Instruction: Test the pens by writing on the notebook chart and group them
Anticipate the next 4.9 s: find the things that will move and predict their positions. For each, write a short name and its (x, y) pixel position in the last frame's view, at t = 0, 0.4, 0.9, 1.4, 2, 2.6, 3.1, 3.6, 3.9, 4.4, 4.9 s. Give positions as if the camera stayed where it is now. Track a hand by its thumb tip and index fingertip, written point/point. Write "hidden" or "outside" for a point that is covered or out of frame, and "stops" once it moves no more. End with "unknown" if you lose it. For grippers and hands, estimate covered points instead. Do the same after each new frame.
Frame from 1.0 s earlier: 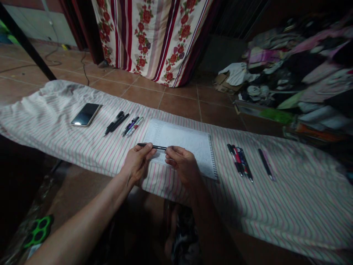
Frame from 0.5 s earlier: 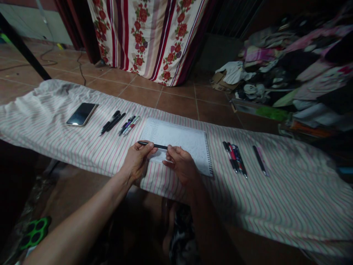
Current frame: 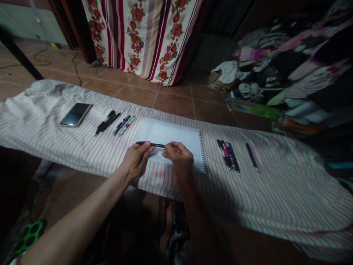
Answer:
black pen with orange end: (154, 145) (154, 145) (154, 146) (155, 154) (147, 149) (150, 157) stops
orange pen top piece: hidden hidden hidden hidden (178, 149) (173, 141) (169, 139) (166, 140) stops
left hand: (150, 143)/(147, 144) (149, 145)/(146, 145) (148, 144)/(147, 144) (157, 161)/(159, 153) (158, 154)/(152, 156) (157, 161)/(155, 163) stops
right hand: (165, 144)/(167, 146) (163, 146)/(166, 146) (165, 146)/(172, 142) (160, 152)/(165, 142) (177, 149)/(179, 150) (172, 142)/(170, 141) (166, 140)/(167, 137) (161, 141)/(164, 143) stops

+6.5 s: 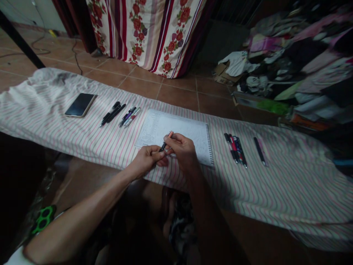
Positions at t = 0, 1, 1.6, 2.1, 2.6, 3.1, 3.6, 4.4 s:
black pen with orange end: (162, 149) (163, 155) (161, 156) (156, 153) (152, 156) (153, 158) (151, 155) (150, 157)
orange pen top piece: (169, 136) (173, 148) (168, 149) (164, 143) (159, 141) (161, 144) (159, 145) (158, 150)
left hand: (169, 153)/(167, 158) (169, 160)/(166, 165) (166, 162)/(163, 167) (161, 159)/(161, 163) (158, 158)/(159, 161) (161, 158)/(160, 162) (159, 159)/(155, 165) (156, 164)/(153, 169)
right hand: (163, 137)/(166, 140) (173, 143)/(173, 146) (166, 140)/(169, 148) (168, 133)/(157, 138) (159, 131)/(161, 137) (158, 129)/(163, 142) (156, 131)/(154, 138) (154, 139)/(162, 152)

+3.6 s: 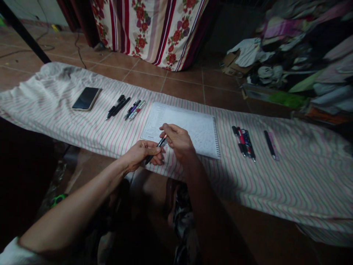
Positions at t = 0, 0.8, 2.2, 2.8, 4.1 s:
left hand: (166, 150)/(162, 156) (162, 155)/(159, 160) (159, 150)/(159, 152) (161, 151)/(160, 156) (164, 150)/(163, 154)
right hand: (163, 122)/(160, 130) (160, 131)/(168, 144) (161, 132)/(159, 130) (162, 130)/(159, 126) (163, 132)/(160, 126)

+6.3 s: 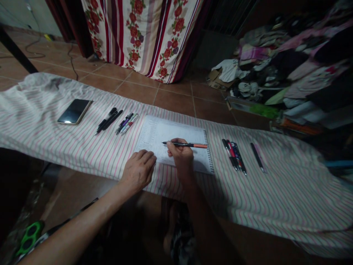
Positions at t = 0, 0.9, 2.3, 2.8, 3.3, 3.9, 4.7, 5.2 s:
black pen with orange end: (184, 144) (182, 138) (182, 116) (185, 117) (187, 117) (210, 131) (254, 156) (248, 159)
orange pen top piece: (200, 146) (199, 141) (195, 116) (197, 118) (200, 119) (222, 125) (253, 145) (244, 148)
left hand: (154, 165)/(157, 161) (157, 159)/(158, 160) (156, 154)/(160, 146) (156, 153)/(160, 146) (156, 154)/(160, 146) (158, 156)/(161, 150) stops
right hand: (168, 141)/(172, 142) (168, 135)/(170, 137) (173, 119)/(172, 122) unknown

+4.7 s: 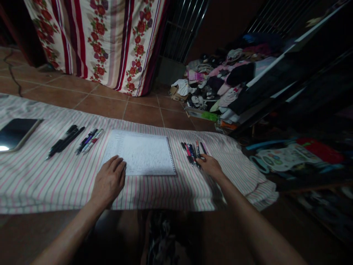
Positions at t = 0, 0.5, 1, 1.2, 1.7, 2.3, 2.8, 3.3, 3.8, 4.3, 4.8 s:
slim all-black pen: (71, 140) (71, 140) (71, 140) (71, 140) (71, 140) (71, 140) (69, 137) (68, 138) (68, 139) (71, 141) (66, 134)
left hand: (125, 170)/(127, 163) (125, 170)/(127, 163) (125, 170)/(128, 163) (124, 169)/(127, 164) (121, 169)/(126, 164) (86, 155)/(90, 152) (63, 151)/(68, 148) (63, 149)/(64, 146) (60, 152)/(60, 150) (66, 153)/(66, 146) (66, 147)/(66, 146)
right hand: (197, 159)/(197, 158) (198, 161)/(196, 159) (197, 161)/(196, 157) (198, 159)/(196, 157) (169, 146)/(169, 143) (125, 159)/(124, 157) (120, 159)/(118, 157) (116, 161)/(113, 158) (118, 160)/(116, 157) (119, 160)/(117, 158) (121, 159)/(119, 157)

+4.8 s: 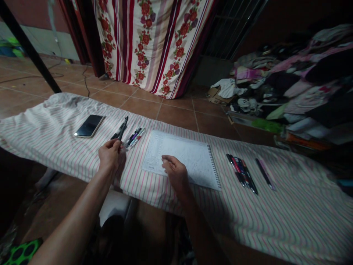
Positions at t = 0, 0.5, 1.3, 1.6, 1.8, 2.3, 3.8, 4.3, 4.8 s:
slim all-black pen: (122, 130) (177, 147) (157, 159) (158, 158) (160, 160) (161, 161) (174, 162) (170, 164) (169, 164)
left hand: (122, 141)/(122, 140) (171, 163)/(170, 163) (160, 161)/(161, 158) (162, 161)/(163, 157) (164, 162)/(166, 158) (171, 162)/(169, 158) (176, 173)/(177, 168) (171, 169)/(173, 163) (171, 169)/(172, 162)
right hand: (164, 160)/(161, 158) (169, 158)/(165, 158) (176, 161)/(175, 157) (178, 159)/(177, 156) (179, 159)/(179, 157) (183, 157)/(180, 157) (189, 156)/(186, 154) (182, 157)/(177, 153) (179, 157)/(177, 157)

